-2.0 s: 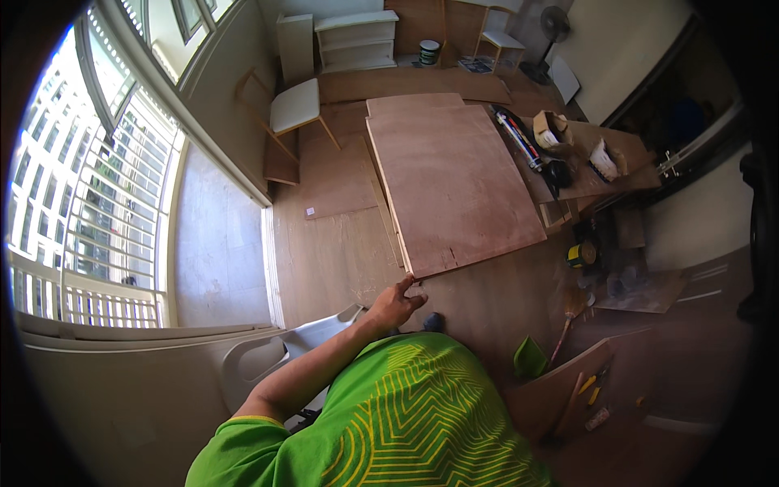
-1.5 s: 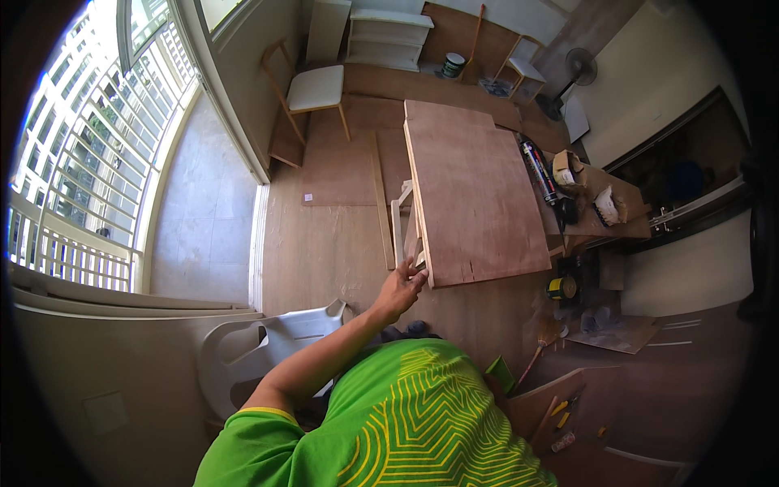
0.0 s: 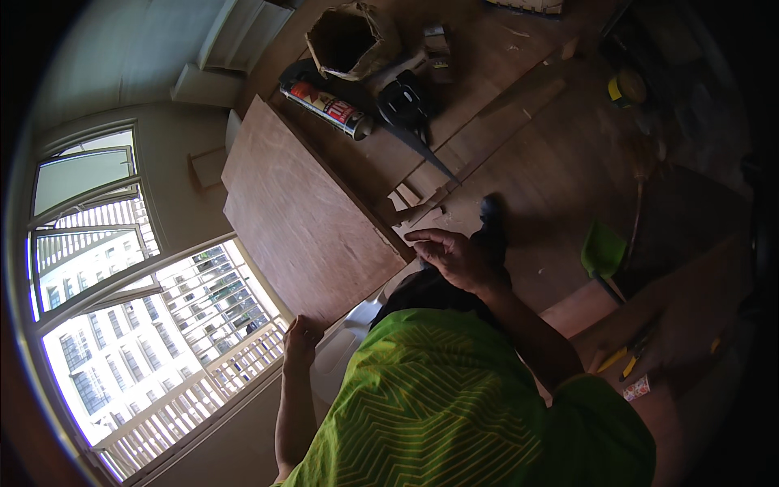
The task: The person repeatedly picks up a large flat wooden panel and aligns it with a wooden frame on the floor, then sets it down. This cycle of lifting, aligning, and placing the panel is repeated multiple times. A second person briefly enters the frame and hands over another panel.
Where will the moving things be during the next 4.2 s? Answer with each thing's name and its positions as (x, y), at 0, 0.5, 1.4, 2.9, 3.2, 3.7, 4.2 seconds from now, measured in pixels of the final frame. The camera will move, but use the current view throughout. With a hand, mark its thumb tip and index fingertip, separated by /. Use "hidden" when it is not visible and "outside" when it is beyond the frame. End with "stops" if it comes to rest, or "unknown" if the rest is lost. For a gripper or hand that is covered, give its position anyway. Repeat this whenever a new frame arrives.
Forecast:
left hand: (300, 317)/(306, 323) (301, 316)/(308, 323) (314, 310)/(318, 300) (331, 306)/(330, 295) (350, 323)/(344, 311) (346, 317)/(326, 306) (326, 306)/(334, 301)
right hand: (416, 248)/(408, 240) (395, 258)/(397, 244) (415, 238)/(418, 221) (426, 191)/(435, 170) (436, 171)/(441, 154) (428, 164)/(429, 148) (432, 171)/(437, 151)

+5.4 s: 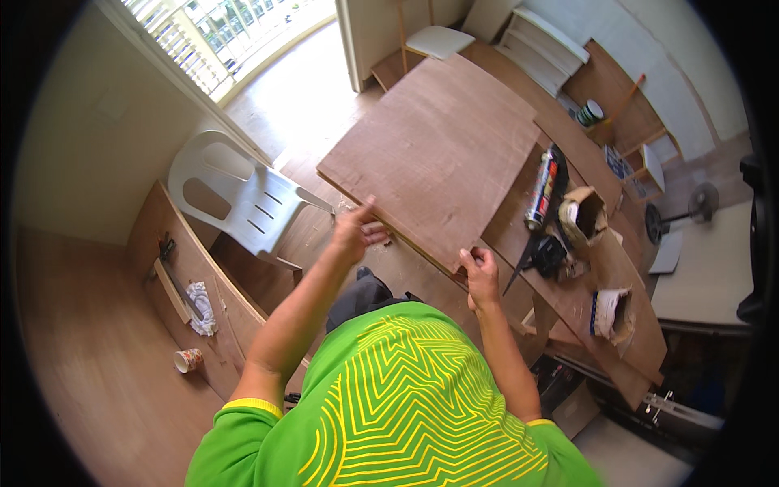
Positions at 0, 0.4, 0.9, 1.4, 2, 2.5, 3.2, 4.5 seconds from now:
large plywood panel: (436, 156) (429, 154) (438, 154) (442, 150) (441, 159) (430, 140) stops
left hand: (372, 197)/(377, 208) (397, 218)/(396, 226) (370, 219)/(374, 225) (387, 247)/(384, 239) (446, 276)/(416, 268) (486, 288)/(462, 274) (393, 379)/(387, 378) (347, 359)/(346, 361)
right hand: (463, 251)/(467, 249) (491, 219)/(507, 196) (438, 173)/(451, 125) (474, 111)/(475, 109) (499, 114)/(505, 121) (510, 108)/(510, 108) (436, 125)/(435, 103) (442, 139)/(441, 113)

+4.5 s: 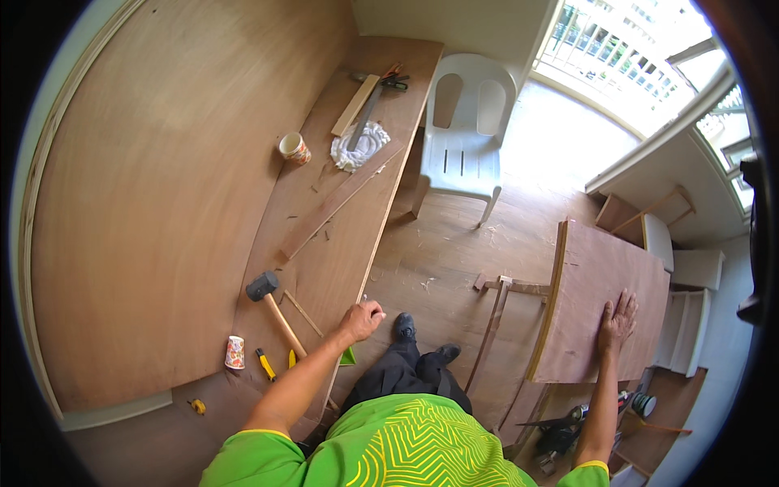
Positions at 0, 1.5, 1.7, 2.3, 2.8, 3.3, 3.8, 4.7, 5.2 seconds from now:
long plywood strip: (338, 198) (338, 198) (338, 198) (338, 198) (355, 191) (348, 241) (311, 243) stops
rubber mallet with wooden handle: (276, 312) (276, 312) (276, 312) (276, 312) (276, 312) (276, 312) (291, 318) (262, 306) (262, 306)
left hand: (383, 315)/(379, 313) (418, 399)/(420, 386) (412, 401)/(411, 393) (304, 373)/(297, 369) (330, 240)/(311, 220) (352, 316)/(330, 310) (322, 344)/(300, 346) (315, 296)/(313, 296) (403, 354)/(400, 357)
right hand: (609, 304)/(626, 291) (458, 425)/(450, 414) (449, 410)/(446, 402) (467, 394)/(470, 387) (452, 364)/(459, 358) (459, 310)/(469, 300) (467, 252)/(469, 251) (407, 246)/(412, 243) (366, 281)/(372, 282)

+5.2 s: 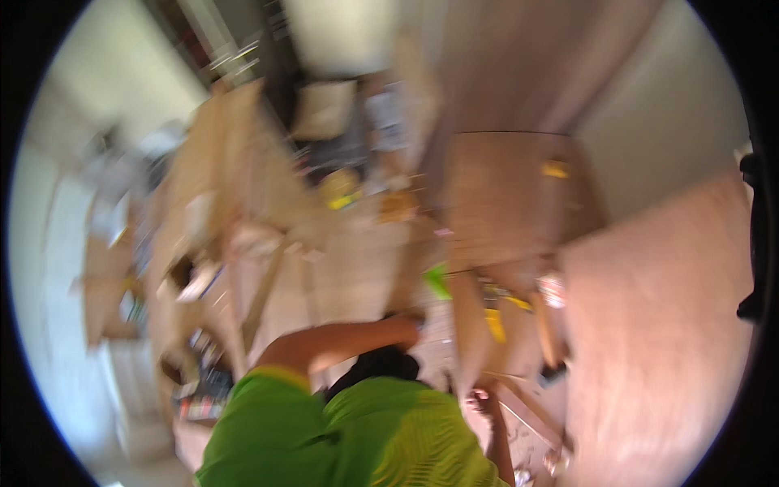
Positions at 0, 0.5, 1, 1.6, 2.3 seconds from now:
left hand: (410, 352)/(410, 343) (424, 332)/(428, 323) (478, 285)/(514, 270) (512, 276)/(540, 274) (440, 333)/(445, 337)
right hand: (472, 393)/(467, 395) (491, 426)/(486, 425) (470, 441)/(463, 440) (383, 381)/(377, 381) (362, 374)/(366, 372)

